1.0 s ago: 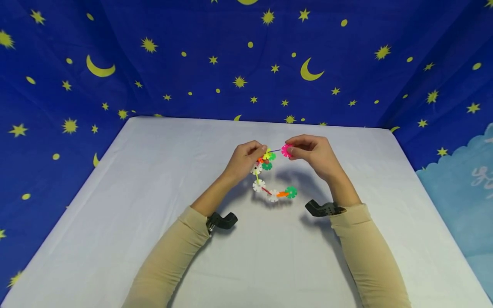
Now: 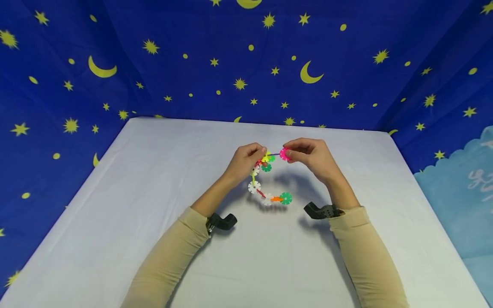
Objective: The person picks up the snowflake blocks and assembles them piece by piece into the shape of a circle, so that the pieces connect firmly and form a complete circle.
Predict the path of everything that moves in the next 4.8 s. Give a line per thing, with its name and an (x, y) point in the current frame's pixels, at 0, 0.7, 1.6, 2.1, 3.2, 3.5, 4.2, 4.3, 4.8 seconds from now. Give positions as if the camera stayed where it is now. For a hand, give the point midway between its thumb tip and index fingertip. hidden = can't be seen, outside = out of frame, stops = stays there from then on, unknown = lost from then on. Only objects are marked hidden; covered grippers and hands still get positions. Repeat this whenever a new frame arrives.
multicolored snowflake block chain: (254, 187) (256, 189) (260, 192) (259, 199) (260, 194) (260, 192) (258, 193) stops
pink snowflake block: (285, 154) (284, 158) (281, 157) (275, 159) (266, 149) stops
left hand: (262, 155) (265, 156) (269, 154) (271, 157) (261, 147) stops
right hand: (284, 150) (282, 153) (281, 152) (275, 154) (269, 161) (264, 167) (262, 166) (263, 166) (271, 166)

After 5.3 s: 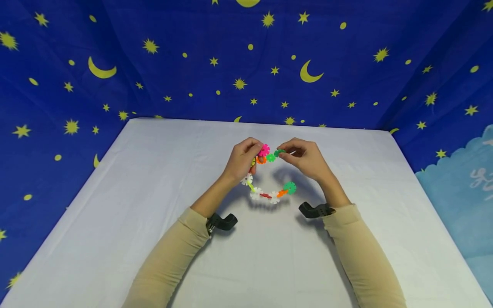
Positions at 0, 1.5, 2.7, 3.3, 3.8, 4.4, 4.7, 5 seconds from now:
dark green snowflake block: (279, 153) (272, 152) stops

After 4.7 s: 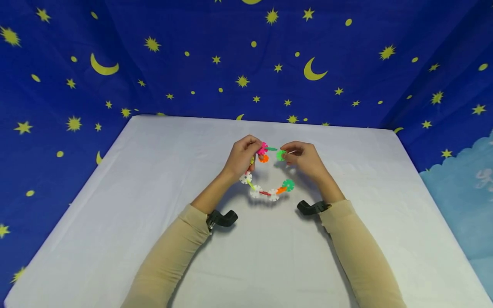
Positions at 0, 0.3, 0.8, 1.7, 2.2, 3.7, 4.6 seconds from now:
pink snowflake block: (263, 149) (262, 149) (262, 148) (262, 150) (262, 150) (258, 149) (253, 145)
light green snowflake block: (281, 156) (282, 153) (282, 150) (278, 152) (277, 153) (276, 151) (273, 146)
left hand: (259, 145) (260, 146) (259, 144) (260, 147) (261, 147) (268, 151) (264, 146)
right hand: (280, 152) (283, 150) (283, 147) (279, 149) (277, 149) (276, 147) (268, 154)

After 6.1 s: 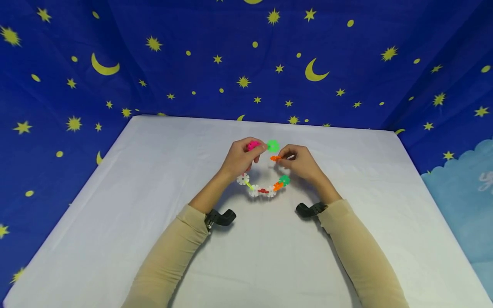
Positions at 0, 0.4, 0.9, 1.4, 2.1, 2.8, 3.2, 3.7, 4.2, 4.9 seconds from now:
multicolored snowflake block chain: (254, 190) (255, 190) (256, 190) (256, 191) (256, 193) (258, 184) (260, 180) stops
pink snowflake block: (253, 145) (253, 146) (252, 144) (253, 145) (253, 148) (246, 141) (242, 138) (248, 142) (246, 146) (247, 148)
light green snowflake block: (273, 146) (272, 145) (271, 143) (272, 144) (271, 148) (263, 137) (259, 133) (266, 137) (264, 141) (266, 144)
orange snowflake block: (276, 158) (279, 152) (279, 150) (280, 149) (278, 152) (272, 140) (268, 136) (275, 140) (274, 144) (275, 148)
left hand: (264, 147) (263, 146) (262, 145) (264, 145) (265, 149) (257, 138) (252, 136) (259, 139) stops
right hand: (276, 160) (279, 154) (279, 152) (280, 153) (277, 155) (279, 153) (283, 159) (286, 151) stops

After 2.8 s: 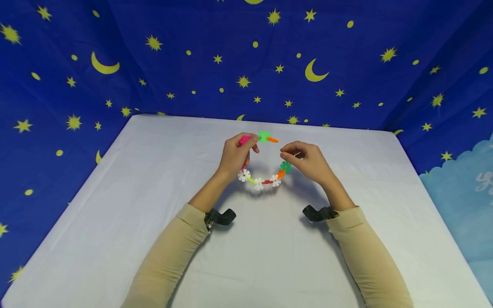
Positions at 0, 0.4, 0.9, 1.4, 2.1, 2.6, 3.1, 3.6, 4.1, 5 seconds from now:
pink snowflake block: (246, 140) (242, 138) (248, 142) (246, 146) (247, 148) (249, 152) (251, 157) (251, 160) (254, 162) (256, 160)
light green snowflake block: (263, 137) (259, 133) (266, 137) (264, 141) (266, 144) (266, 145) (264, 146) (266, 148) stops
orange snowflake block: (273, 139) (268, 136) (275, 139) (274, 143) (275, 148) (274, 150) (273, 150) (274, 152) stops
left hand: (257, 138) (252, 135) (259, 139) (260, 139) (261, 141) (261, 141) (260, 142) (262, 144) stops

